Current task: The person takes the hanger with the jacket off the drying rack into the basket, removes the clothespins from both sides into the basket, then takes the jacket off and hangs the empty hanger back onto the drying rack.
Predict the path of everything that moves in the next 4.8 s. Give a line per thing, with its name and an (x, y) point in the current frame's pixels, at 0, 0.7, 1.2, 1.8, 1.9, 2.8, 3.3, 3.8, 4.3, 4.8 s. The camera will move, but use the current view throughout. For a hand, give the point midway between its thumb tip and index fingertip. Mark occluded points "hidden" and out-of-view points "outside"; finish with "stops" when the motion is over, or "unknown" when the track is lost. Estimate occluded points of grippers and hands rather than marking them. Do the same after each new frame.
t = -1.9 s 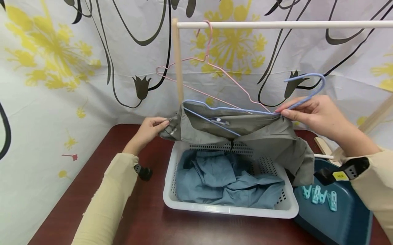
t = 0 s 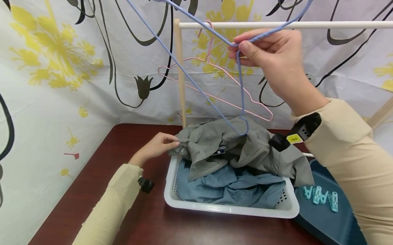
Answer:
blue wire hanger: (215, 65) (256, 85) (287, 94) (333, 81) (339, 81) (337, 84) (322, 92) stops
left hand: (183, 143) (177, 141) (171, 111) (176, 82) (177, 78) (182, 68) (182, 67) (182, 67) (181, 70) (180, 90)
right hand: (242, 45) (275, 59) (300, 65) (354, 48) (361, 46) (347, 53) (329, 66) (328, 67) (346, 60) (343, 62)

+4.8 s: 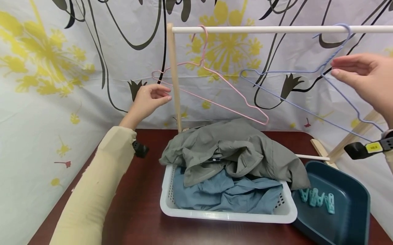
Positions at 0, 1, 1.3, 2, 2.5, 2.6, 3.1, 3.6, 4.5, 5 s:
gray jacket: (232, 150) (232, 150) (229, 149) (226, 147) (226, 141) (224, 136) (220, 147) (226, 157) (229, 161) (227, 165)
left hand: (174, 95) (191, 134) (191, 139) (190, 137) (190, 124) (190, 118) (198, 156) (209, 158) (208, 171) (220, 133)
right hand: (335, 65) (268, 133) (261, 141) (264, 140) (263, 122) (261, 117) (244, 146) (232, 194) (235, 169) (278, 156)

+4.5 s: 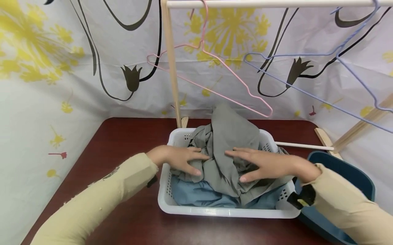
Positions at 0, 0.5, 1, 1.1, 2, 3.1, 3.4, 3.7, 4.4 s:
gray jacket: (230, 155) (228, 159) (231, 160) (231, 160) (223, 175) (226, 184) (226, 184) (227, 183) (232, 184)
left hand: (208, 165) (221, 125) (230, 121) (229, 120) (209, 157) (209, 200) (210, 199) (211, 198) (214, 184)
right hand: (236, 164) (282, 150) (278, 152) unknown

